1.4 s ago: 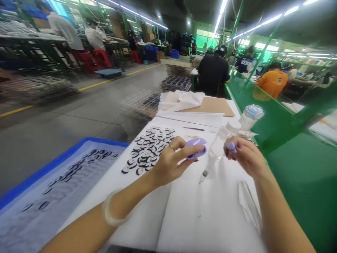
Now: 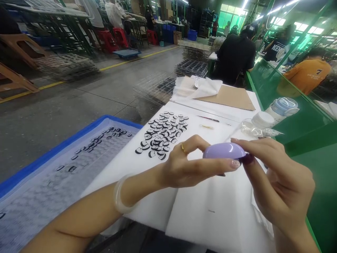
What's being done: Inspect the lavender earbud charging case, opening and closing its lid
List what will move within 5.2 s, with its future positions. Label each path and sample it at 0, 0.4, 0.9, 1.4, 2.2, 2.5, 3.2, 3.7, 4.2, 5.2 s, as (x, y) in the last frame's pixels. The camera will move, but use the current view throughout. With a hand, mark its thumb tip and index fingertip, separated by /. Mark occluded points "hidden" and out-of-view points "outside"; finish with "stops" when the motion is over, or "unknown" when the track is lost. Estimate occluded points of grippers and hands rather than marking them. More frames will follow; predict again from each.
lavender earbud charging case: (224, 154) (224, 155) (225, 156) (225, 157) (224, 159) (224, 168) (227, 160) (228, 165) (231, 169) (230, 173)
left hand: (228, 163)/(230, 168) (225, 165)/(228, 169) (226, 165)/(229, 169) (221, 161)/(228, 173) (222, 166)/(217, 160) (213, 170)/(209, 179) (227, 175)/(222, 152) (228, 183)/(228, 153) (230, 189)/(228, 161) (236, 199)/(233, 164)
right hand: (244, 157)/(234, 145) (246, 157)/(234, 148) (246, 157)/(234, 146) (247, 160)/(235, 149) (248, 160)/(235, 151) (213, 184)/(227, 149) (226, 169)/(230, 157) (239, 167)/(235, 164) (251, 162)/(239, 168) (254, 156)/(238, 165)

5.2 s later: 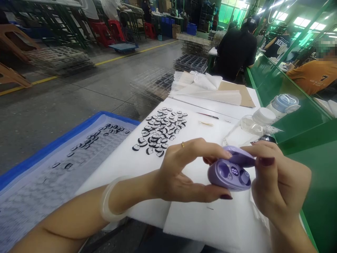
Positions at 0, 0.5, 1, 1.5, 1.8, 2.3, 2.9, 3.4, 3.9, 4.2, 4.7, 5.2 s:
lavender earbud charging case: (231, 171) (235, 162) (233, 161) (229, 159) (229, 159) (229, 157) (229, 157) (228, 155) (227, 156) (230, 156) (226, 154) (226, 154)
small lavender earbud: (245, 178) (246, 169) (246, 169) hidden hidden hidden hidden hidden hidden hidden hidden hidden
left hand: (236, 199)/(235, 162) (227, 181)/(232, 182) (222, 179)/(228, 188) (216, 172)/(224, 180) (217, 174)/(224, 181) (218, 175)/(229, 181) (221, 174)/(237, 174) (225, 175)/(236, 148) (225, 177)/(223, 131) (223, 178)/(221, 134) (223, 173)/(220, 133) (223, 173)/(220, 135)
right hand: (255, 153)/(239, 163) (246, 154)/(236, 139) (248, 155)/(237, 139) (254, 165)/(247, 142) (243, 169)/(247, 144) (242, 173)/(245, 146) (240, 170)/(244, 143) (239, 164)/(242, 138) (236, 163)/(230, 138) (242, 163)/(237, 137) (232, 164)/(237, 139) (233, 164)/(234, 141)

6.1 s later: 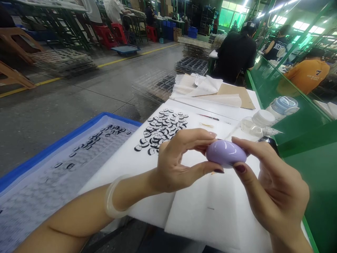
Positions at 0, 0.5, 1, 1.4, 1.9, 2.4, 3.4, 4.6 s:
lavender earbud charging case: (226, 154) (226, 154) (226, 155) (226, 155) (226, 155) (227, 159) (231, 174) (231, 178)
left hand: (224, 173)/(221, 138) (223, 173)/(222, 139) (224, 174)/(222, 138) (223, 174)/(220, 139) (224, 175)/(222, 138) (219, 172)/(228, 154) (227, 181)/(227, 165) (217, 180)/(214, 180)
right hand: (233, 163)/(233, 140) (234, 163)/(234, 141) (234, 165)/(234, 143) (233, 164)/(233, 142) (235, 164)/(235, 143) (226, 170)/(231, 149) (226, 186)/(273, 150) (229, 188)/(275, 154)

